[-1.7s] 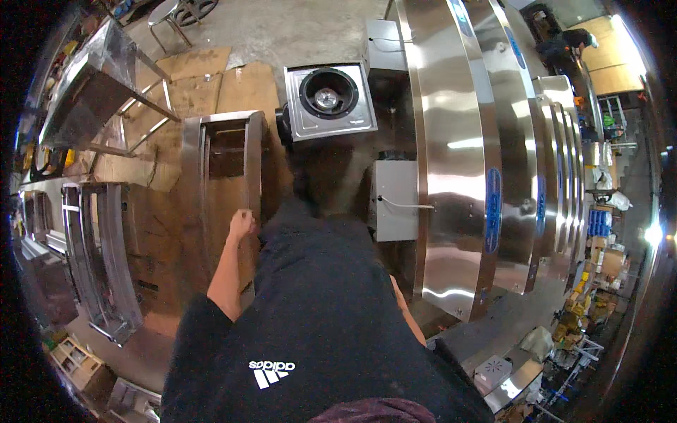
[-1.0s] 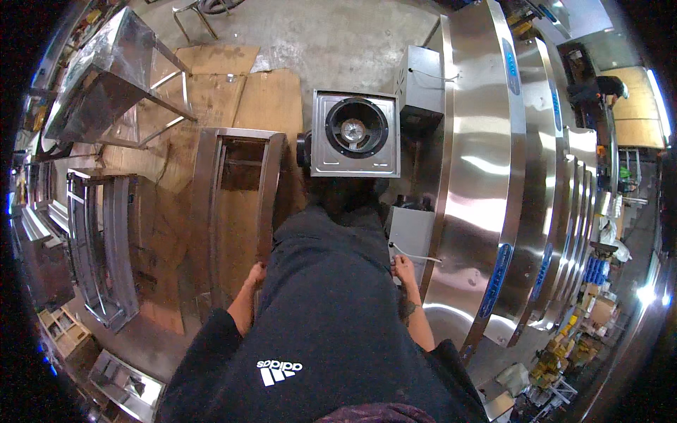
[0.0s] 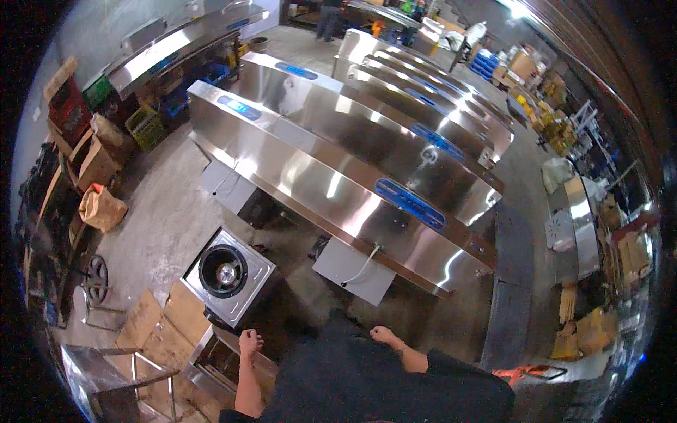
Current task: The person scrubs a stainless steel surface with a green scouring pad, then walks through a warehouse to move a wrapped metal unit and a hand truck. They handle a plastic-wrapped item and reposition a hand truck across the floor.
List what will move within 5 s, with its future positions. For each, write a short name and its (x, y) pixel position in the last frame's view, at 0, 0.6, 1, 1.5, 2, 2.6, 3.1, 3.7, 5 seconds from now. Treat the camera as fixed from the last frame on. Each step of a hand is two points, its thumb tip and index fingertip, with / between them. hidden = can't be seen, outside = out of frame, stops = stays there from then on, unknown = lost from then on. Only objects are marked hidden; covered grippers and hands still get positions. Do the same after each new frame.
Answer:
gray platform cart with orange strap: (510, 296) (510, 296) (510, 296) (510, 296) (510, 296) (510, 296) (510, 296) (510, 296) (560, 339)
left hand: (254, 328)/(255, 329) (316, 350)/(313, 351) (385, 328)/(382, 325) (453, 315)/(449, 311) (475, 295)/(471, 298) (509, 246)/(509, 252) (551, 323)/(548, 324) (535, 386)/(528, 384) (529, 398)/(526, 394)
right hand: (368, 331)/(371, 334) (424, 377)/(420, 379) (438, 406)/(432, 405) (486, 378)/(481, 379) (519, 337)/(514, 340) (536, 329)/(533, 331) (489, 388)/(490, 388) (472, 420)/(469, 418) (552, 392)/(555, 384)

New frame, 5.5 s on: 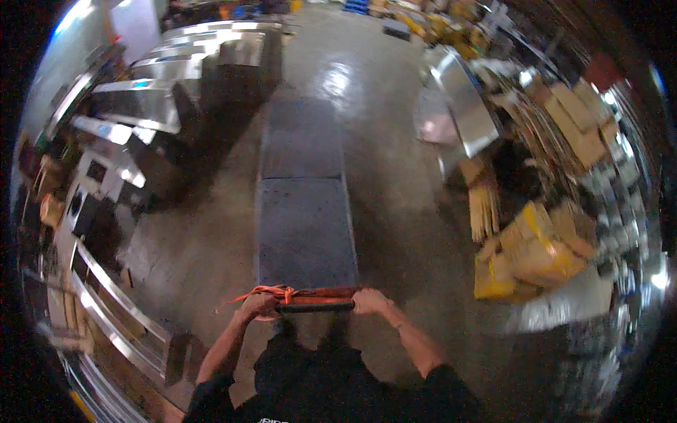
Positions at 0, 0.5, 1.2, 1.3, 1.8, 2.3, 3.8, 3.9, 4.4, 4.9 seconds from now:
gray platform cart with orange strap: (303, 199) (326, 210) (314, 238) (305, 244) (294, 253) (306, 258) (305, 267) (312, 262) (264, 274) (247, 257)
left hand: (278, 313)/(281, 304) (326, 342)/(321, 336) (313, 349)/(310, 343) (312, 350)/(309, 345) (311, 362)/(308, 358) (309, 372)/(307, 369) (276, 342)/(274, 338) (281, 339)/(280, 333) (218, 368)/(214, 359) (200, 408)/(203, 410)
right hand: (355, 311)/(360, 306) (395, 318)/(396, 314) (388, 333)/(389, 326) (385, 334)/(386, 327) (382, 348)/(383, 345) (379, 362)/(381, 358) (348, 367)/(350, 357) (350, 365)/(354, 355) (270, 340)/(276, 331) (225, 327)/(238, 327)

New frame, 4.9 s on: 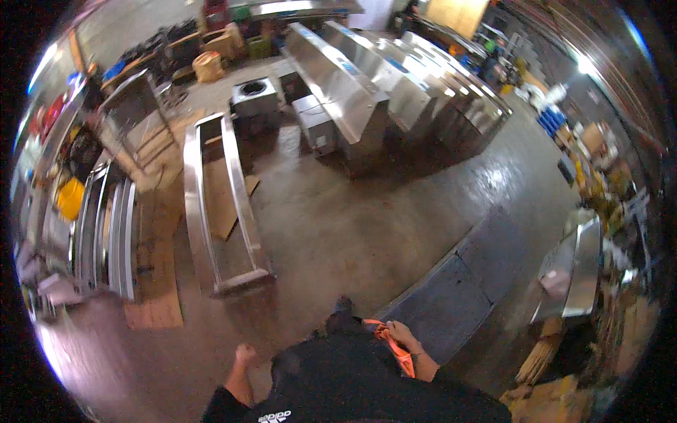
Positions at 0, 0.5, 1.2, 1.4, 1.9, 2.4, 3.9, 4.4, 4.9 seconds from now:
long stainless range hood with blue panels: (338, 90) (338, 90) (338, 90) (338, 90) (338, 90) (351, 88) (348, 92) (353, 94) (353, 101)
left hand: (253, 346)/(251, 348) (294, 289)/(292, 293) (325, 231)/(320, 237) (330, 207)/(326, 213) (367, 120)/(368, 123) (376, 122)/(383, 131) (374, 115)/(376, 120) (342, 176)/(343, 181) (307, 175)/(309, 180)
right hand: (386, 322)/(389, 327) (402, 293)/(401, 303) (418, 247)/(414, 253) (425, 226)/(423, 233) (410, 133)/(409, 138) (392, 104)/(387, 116) (382, 108)/(375, 113) (385, 101)/(379, 106) (390, 102)/(384, 110)

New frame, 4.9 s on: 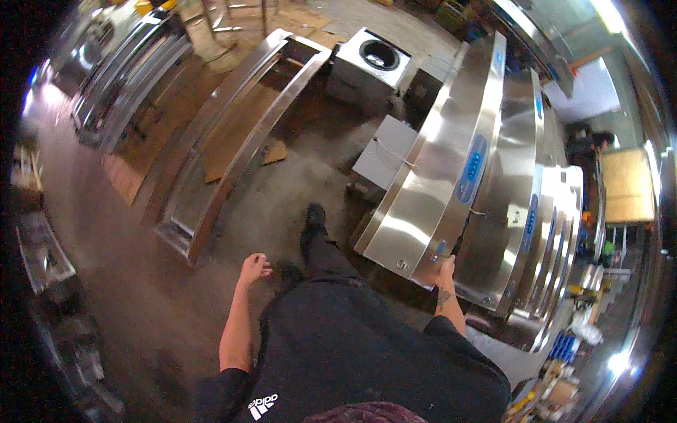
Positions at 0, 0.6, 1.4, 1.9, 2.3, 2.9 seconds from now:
long stainless range hood with blue panels: (444, 169) (472, 134) stops
left hand: (263, 254)/(265, 255) (265, 135)/(262, 140) (305, 34)/(305, 40) (296, 73)/(291, 79) (321, 27)/(320, 32) (300, 64)/(295, 68)
right hand: (453, 253)/(439, 251) (425, 147)/(423, 150) (405, 107)/(405, 114) (415, 96)/(413, 104) (394, 108)/(391, 116) (392, 116)/(388, 124)

